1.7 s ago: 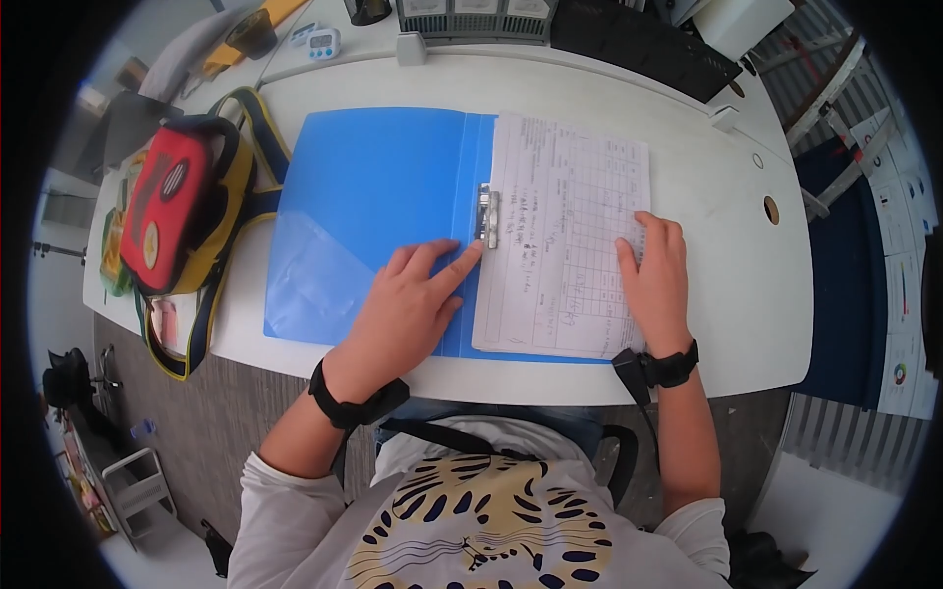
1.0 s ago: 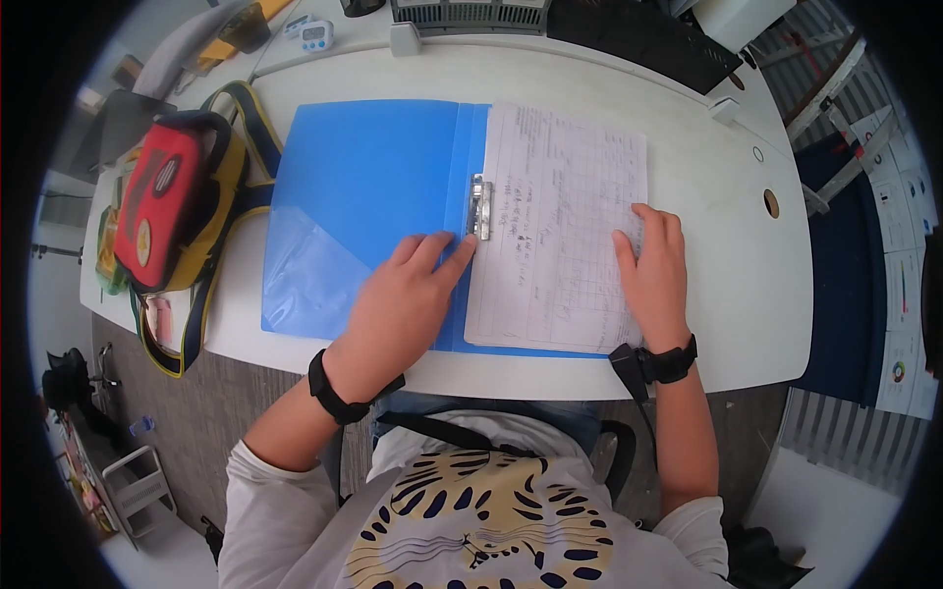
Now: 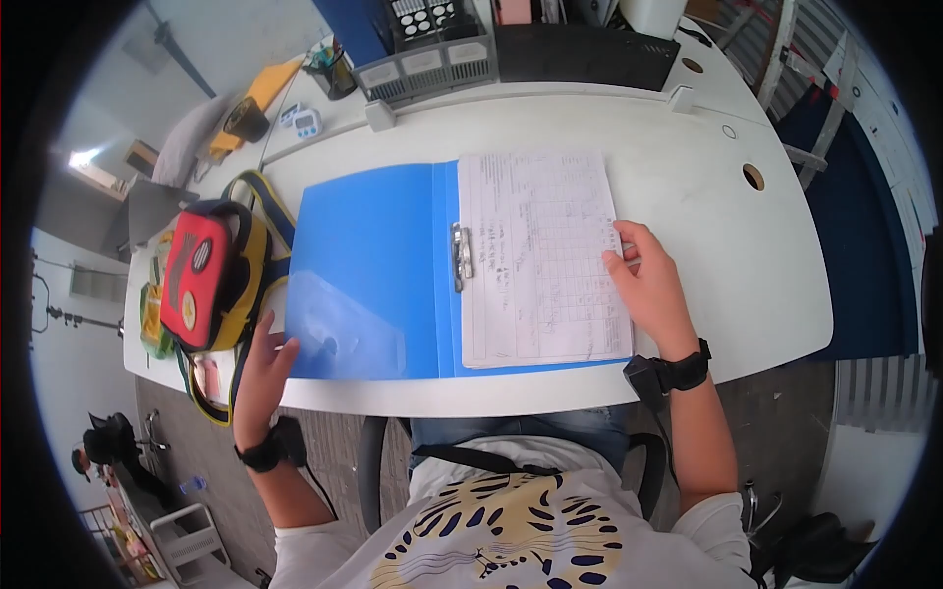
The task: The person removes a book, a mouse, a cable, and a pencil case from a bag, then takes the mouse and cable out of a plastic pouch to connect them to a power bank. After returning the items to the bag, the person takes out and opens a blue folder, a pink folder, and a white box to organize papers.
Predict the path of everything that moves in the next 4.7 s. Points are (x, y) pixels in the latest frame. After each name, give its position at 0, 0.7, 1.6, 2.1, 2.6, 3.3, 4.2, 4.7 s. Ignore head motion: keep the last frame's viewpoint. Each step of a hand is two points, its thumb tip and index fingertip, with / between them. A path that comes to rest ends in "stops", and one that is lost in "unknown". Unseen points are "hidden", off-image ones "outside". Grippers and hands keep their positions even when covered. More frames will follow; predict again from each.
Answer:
blue plastic folder: (413, 269) (512, 234) outside outside outside stops
stack of printed forms: (542, 259) hidden hidden hidden outside stops
pink file box: hidden outside outside outside outside outside (483, 262) (504, 306)
left hand: (287, 341)/(267, 311) (454, 255)/(448, 225) (414, 187)/(417, 189) (415, 188)/(420, 189) (419, 191)/(424, 192) (420, 190)/(423, 192) (469, 143)/(443, 66) (392, 129)/(402, 148)
right hand: (611, 254)/(620, 228) (607, 265)/(612, 234) outside/(409, 5) (394, 14)/outside outside outside (560, 112)/(560, 87) (570, 174)/(557, 174)

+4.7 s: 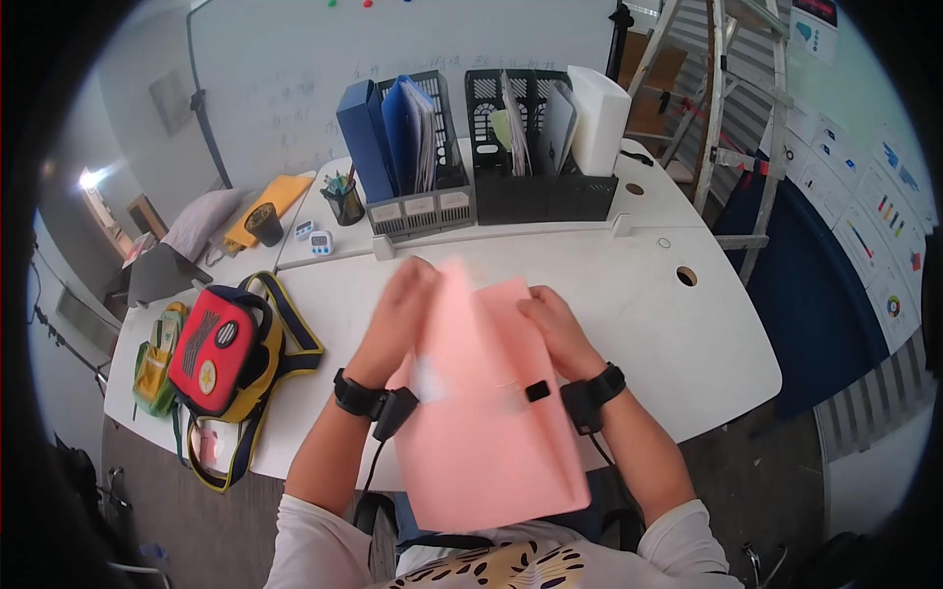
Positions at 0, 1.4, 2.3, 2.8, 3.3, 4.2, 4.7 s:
pink file box: (483, 401) (462, 268) (508, 264) (524, 257) (521, 68) (480, 75) (481, 121)
left hand: (418, 269)/(421, 281) (405, 295)/(413, 279) (444, 318)/(445, 303) (442, 316)/(440, 303) (454, 329)/(455, 329) stops
right hand: (528, 299)/(519, 300) (546, 293)/(577, 247) (552, 307)/(568, 298) (571, 317)/(578, 314) (505, 145)/(516, 145) (467, 115)/(491, 110) (506, 119)/(526, 119)

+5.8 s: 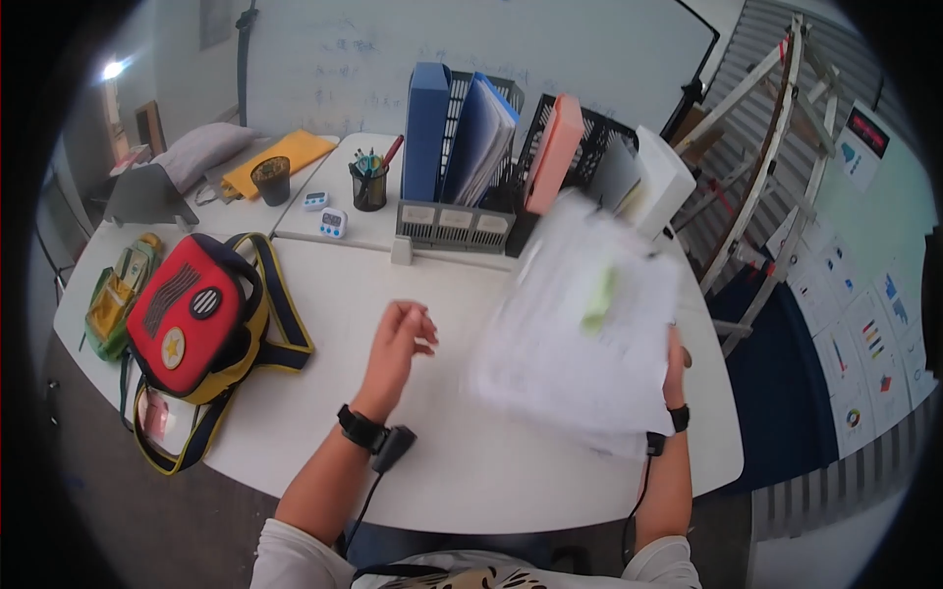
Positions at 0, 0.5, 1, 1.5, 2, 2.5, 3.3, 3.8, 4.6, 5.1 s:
clear clipboard with metal clip: (578, 324) (518, 446) (521, 429) (523, 428) (514, 423) (480, 419) (504, 460) stops
paper stack with green sticky note: (581, 321) (517, 445) (522, 428) (523, 427) (532, 423) (568, 410) (545, 411) (535, 415) (553, 375) (491, 401)
left hand: (420, 311)/(428, 314) (455, 385)/(455, 359) (440, 359)/(435, 350) (439, 355)/(440, 347) (426, 353)/(431, 343) (418, 348)/(416, 332) (467, 383)/(468, 346) (464, 377)/(459, 335) (450, 346)/(462, 324) (421, 351)/(445, 329)
right hand: (665, 328)/(644, 318) (567, 377)/(538, 390) (590, 450)/(584, 425) (574, 454)/(570, 436) (595, 450)/(587, 442) (626, 436)/(621, 423) (591, 446)/(600, 429) (581, 449)/(585, 438) (604, 449)/(618, 425) (567, 467)/(577, 435)

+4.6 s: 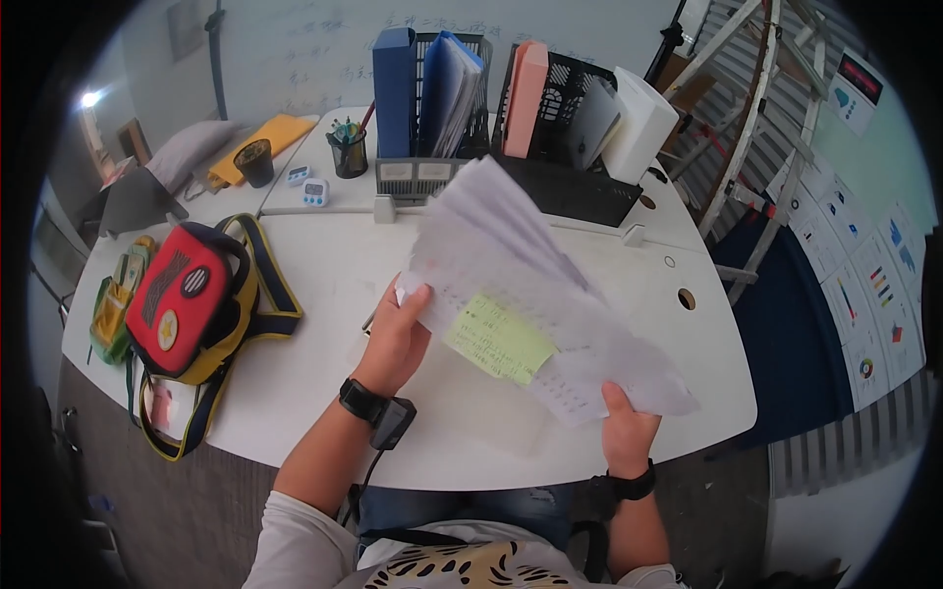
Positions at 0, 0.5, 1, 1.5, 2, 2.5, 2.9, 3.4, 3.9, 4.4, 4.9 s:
clear clipboard with metal clip: (474, 395) (474, 395) (474, 348) (472, 350) (467, 351) (468, 351) (491, 369) (660, 157) (600, 84) (564, 105) (576, 117)
paper stack with green sticky note: (530, 302) (472, 336) (506, 353) (486, 352) (475, 352) (473, 352) (492, 371) (659, 159) (598, 86) (562, 106) (570, 121)
translucent binder with string closure: (594, 125) (594, 125) (594, 125) (594, 125) (594, 125) (594, 125) (594, 125) (594, 125) (594, 125) (594, 125) (626, 100)
left hand: (424, 284)/(439, 264) (397, 294)/(423, 272) (392, 311)/(379, 290) (386, 306)/(383, 306) (386, 306)/(383, 306) (395, 313)/(383, 296) (419, 314)/(419, 281) (401, 285)/(404, 284) (449, 314)/(451, 316) stops
right hand: (601, 389)/(615, 362) (561, 409)/(570, 374) (579, 367)/(575, 344) (551, 362)/(546, 346) (539, 360)/(532, 343) (557, 342)/(571, 318) (558, 387)/(550, 357) (647, 232)/(644, 223) (581, 133)/(583, 134) (560, 127)/(574, 130) (592, 137)/(598, 142)

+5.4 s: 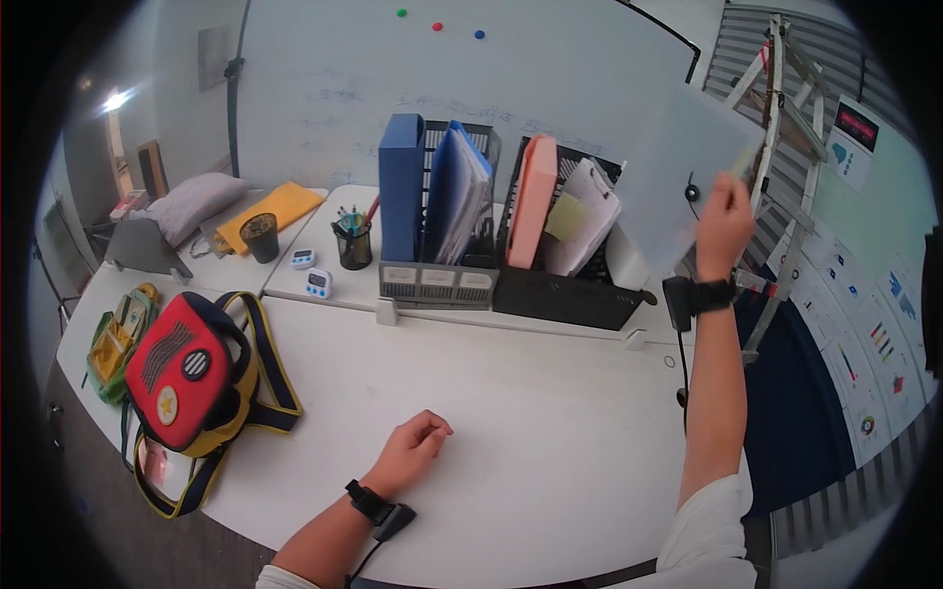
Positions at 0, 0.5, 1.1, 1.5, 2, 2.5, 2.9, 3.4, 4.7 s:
translucent binder with string closure: (685, 180) (499, 452) (458, 464) (457, 463) (470, 461) (472, 468) (476, 459) (474, 470) (443, 459)
left hand: (442, 432)/(448, 436) (405, 405)/(406, 389) (450, 472)/(451, 440) (453, 474)/(454, 443) (438, 407)/(436, 376) (438, 410)/(432, 380) (494, 511)/(510, 466) (450, 435)/(457, 394) (385, 368)/(369, 376)
right hand: (717, 179)/(714, 198) (555, 407)/(548, 413) (500, 467)/(503, 462) (498, 441)/(498, 441) (579, 406)/(581, 403) (556, 437)/(549, 430) (553, 442)/(556, 442) stops

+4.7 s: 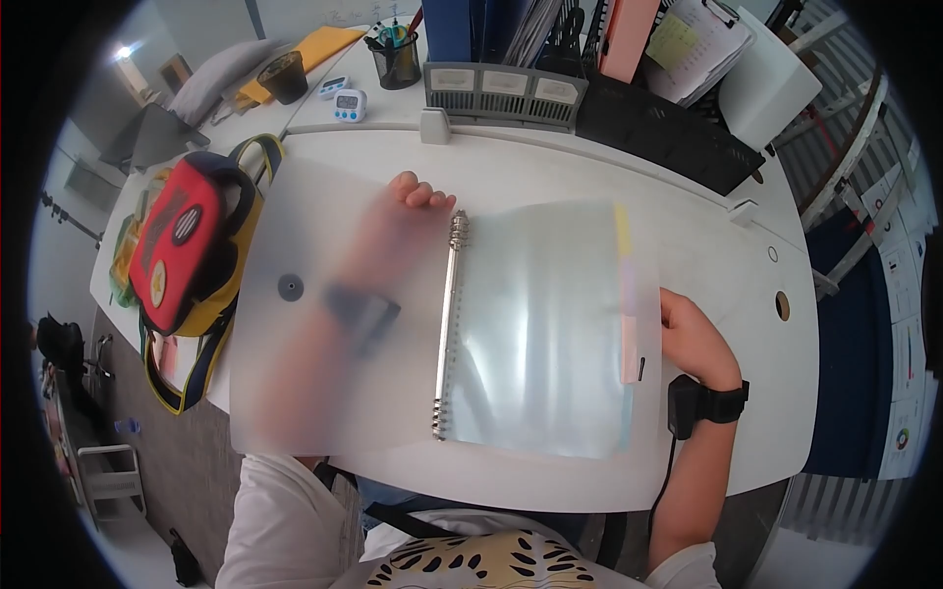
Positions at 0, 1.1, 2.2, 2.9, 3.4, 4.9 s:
translucent binder with string closure: (494, 324) (554, 347) (543, 351) (544, 350) (545, 350) (845, 217)
left hand: (422, 191)/(400, 202) (542, 443)/(597, 377) (538, 405)/(562, 321) (537, 404)/(560, 322) (538, 402)/(562, 323) (516, 235)/(522, 239)
right hand: (647, 324)/(643, 320) (650, 300)/(646, 293) (634, 338)/(634, 337) (587, 324)/(595, 321) (616, 347)/(625, 348) (751, 266)/(741, 267)

